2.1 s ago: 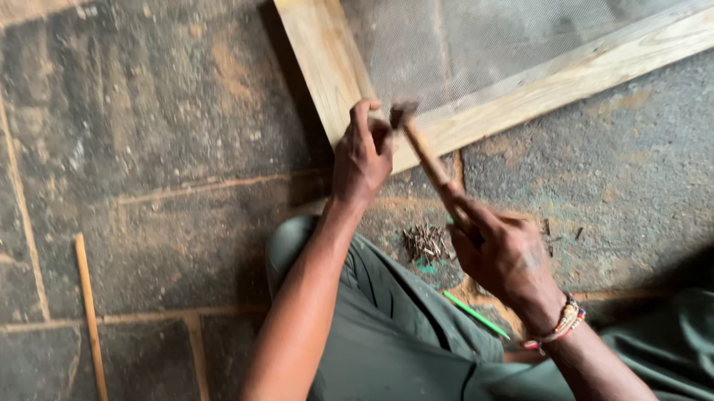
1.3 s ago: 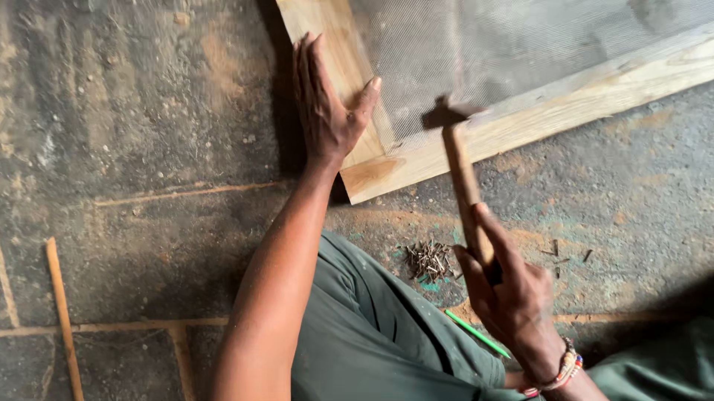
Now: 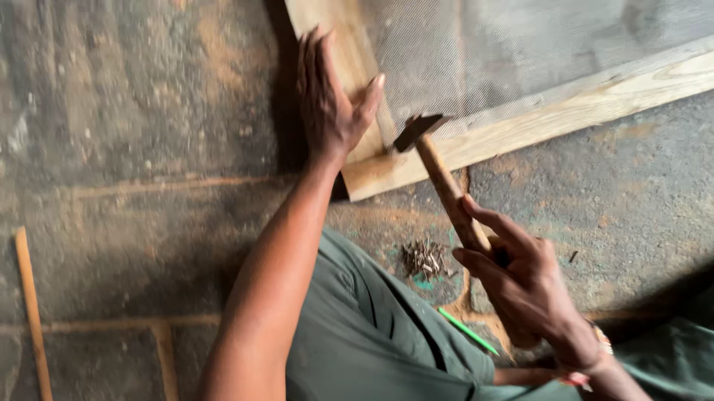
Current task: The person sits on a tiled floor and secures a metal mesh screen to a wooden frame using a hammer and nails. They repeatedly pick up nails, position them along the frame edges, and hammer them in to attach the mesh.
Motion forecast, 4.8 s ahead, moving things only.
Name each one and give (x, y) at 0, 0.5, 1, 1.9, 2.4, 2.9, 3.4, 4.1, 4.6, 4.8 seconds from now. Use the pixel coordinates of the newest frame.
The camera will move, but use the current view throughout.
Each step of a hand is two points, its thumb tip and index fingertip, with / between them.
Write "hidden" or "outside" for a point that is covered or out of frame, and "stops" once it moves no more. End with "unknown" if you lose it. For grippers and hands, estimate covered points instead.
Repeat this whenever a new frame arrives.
hammer with wooden handle: (448, 195) (456, 199) (479, 184) (455, 194) (452, 192) (448, 188) (512, 251) (502, 251) stops
left hand: (379, 78)/(325, 32) (379, 76)/(325, 31) (381, 74)/(329, 30) (382, 77)/(329, 32) (382, 76)/(328, 32) (378, 74)/(322, 33) (406, 140)/(399, 148) (386, 212)/(383, 218) (381, 216)/(379, 219) (381, 218)/(381, 218)
right hand: (465, 252)/(475, 199) (471, 249)/(480, 196) (473, 249)/(480, 198) (471, 254)/(479, 208) (468, 243)/(466, 206) (467, 241)/(469, 204) (508, 296)/(523, 253) (494, 286)/(508, 245) stops

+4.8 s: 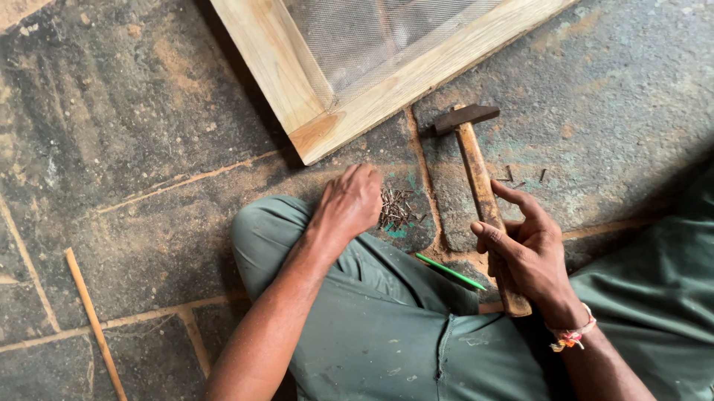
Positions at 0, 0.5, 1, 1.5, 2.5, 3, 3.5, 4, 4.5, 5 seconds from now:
hammer with wooden handle: (482, 189) (593, 163) (604, 165) (590, 165) (585, 164) (588, 168) (602, 164) (447, 145) (428, 126) (436, 123)
small metal nail: hidden hidden hidden (372, 196) (389, 174) (359, 68) (367, 84) (375, 86) (385, 84) (387, 81)
left hand: (369, 188)/(370, 187) (464, 189)/(468, 181) (371, 198)/(371, 186) (378, 197)/(370, 193) (384, 175)/(391, 169) (357, 70)/(353, 71) (364, 82)/(358, 87) (374, 89)/(369, 87) (381, 89)/(372, 82) (377, 86)/(367, 80)
right hand: (479, 228)/(491, 185) (566, 196)/(606, 159) (580, 185)/(609, 164) (562, 187)/(588, 165) (554, 187)/(579, 166) (562, 192)/(582, 172) (561, 199)/(577, 176) (455, 212)/(474, 152) (438, 192)/(448, 135) (451, 185)/(453, 131)

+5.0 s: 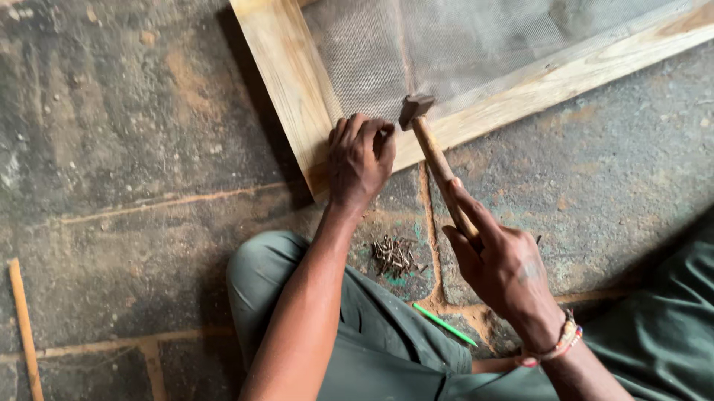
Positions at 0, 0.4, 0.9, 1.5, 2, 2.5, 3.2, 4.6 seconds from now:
hammer with wooden handle: (442, 176) (433, 154) (423, 164) (437, 172) (418, 178) (413, 179) (498, 259) (509, 276)
left hand: (385, 130)/(376, 122) (316, 93)/(260, 87) (326, 93)/(272, 89) (331, 97)/(274, 92) (334, 94)/(281, 88) (333, 97)/(277, 90) (393, 210)/(401, 212) (384, 238)/(380, 241)
right hand: (449, 236)/(457, 187) (448, 236)/(465, 192) (454, 232)/(463, 185) (456, 235)/(473, 181) (451, 235)/(456, 192) (446, 229)/(449, 187) (481, 289)/(500, 243) (465, 286)/(474, 242)

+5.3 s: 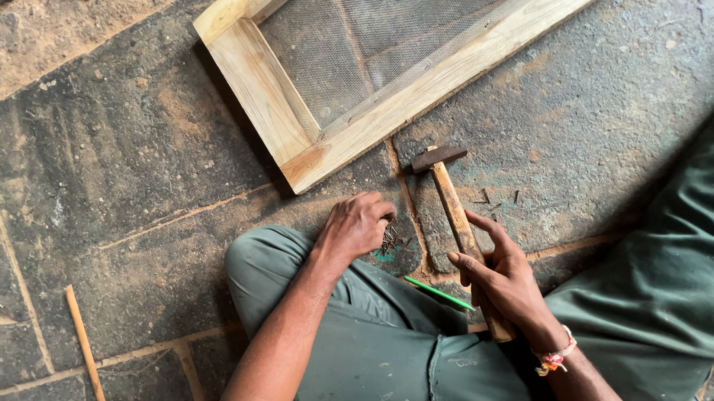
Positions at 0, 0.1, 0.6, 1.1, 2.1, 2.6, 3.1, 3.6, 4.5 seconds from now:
hammer with wooden handle: (460, 226) (461, 226) (531, 194) (566, 192) (573, 190) stops
wooden frame with mesh screen: (363, 61) (363, 61) (363, 61) outside outside outside outside outside outside
left hand: (376, 219)/(390, 217) (381, 219)/(387, 220) (438, 220)/(431, 219) (296, 128)/(243, 128) (284, 106)/(291, 104) (266, 122)/(273, 114) (388, 142)/(401, 142) (313, 120)/(284, 114) (326, 137)/(313, 137)
right hand: (452, 258)/(463, 213) (451, 258)/(463, 214) (504, 232)/(529, 191) (529, 213)/(570, 190) (453, 103)/(504, 83) (420, 57)/(454, 18) (453, 173)/(488, 129) (476, 166)/(502, 142) (489, 202)/(479, 182)

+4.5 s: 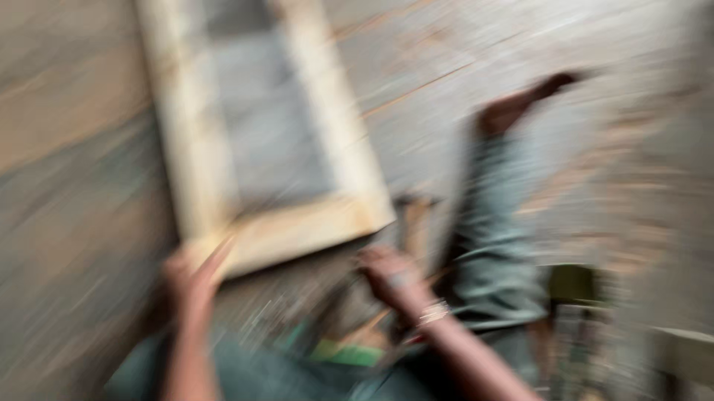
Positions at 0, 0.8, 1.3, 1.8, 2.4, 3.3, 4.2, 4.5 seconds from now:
wooden frame with mesh screen: (262, 117) (283, 214) stops
left hand: (215, 249)/(201, 252) (267, 310)/(262, 308) (294, 297)/(293, 291) (302, 322)/(305, 308) (312, 314)/(313, 313) (297, 289)/(288, 285) (275, 313)/(273, 319) (263, 303)/(263, 300)
right hand: (367, 269)/(356, 256) (360, 286)/(359, 270) (311, 307)/(311, 297) (360, 274)/(366, 270) (323, 318)/(324, 320) (392, 274)/(377, 256) (336, 291)/(332, 279) (302, 307)/(298, 300)

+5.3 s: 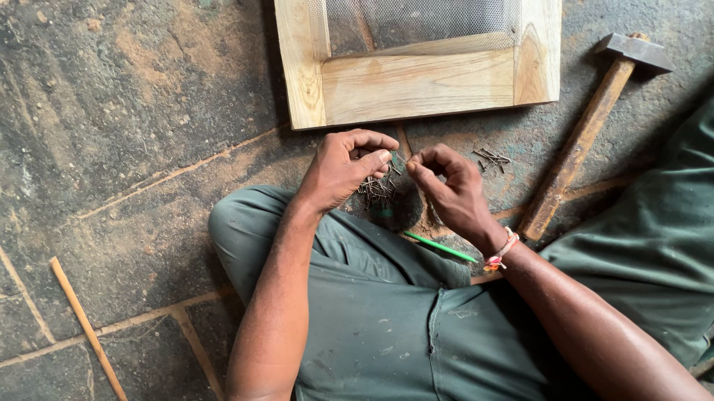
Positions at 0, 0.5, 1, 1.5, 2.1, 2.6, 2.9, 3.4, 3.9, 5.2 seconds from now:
wooden frame with mesh screen: (418, 45) (418, 45) (418, 45) (418, 45) (418, 45) (418, 45) (418, 45) (418, 45) (418, 45) outside
left hand: (389, 156)/(395, 147) (392, 155)/(395, 151) (392, 153)/(391, 146) (377, 166)/(383, 165) (375, 165)/(376, 164) (427, 84)/(430, 79) (460, 46)/(458, 44) (452, 64)/(444, 67) (460, 61)/(453, 62) (333, 71)/(324, 80)
right hand: (412, 168)/(414, 170) (410, 174)/(408, 162) (452, 161)/(444, 155) (490, 148)/(495, 134) (460, 157)/(469, 144) (486, 133)/(496, 118) (491, 138)/(501, 123) (511, 135)/(525, 124) (542, 140)/(584, 113) (423, 141)/(438, 69)

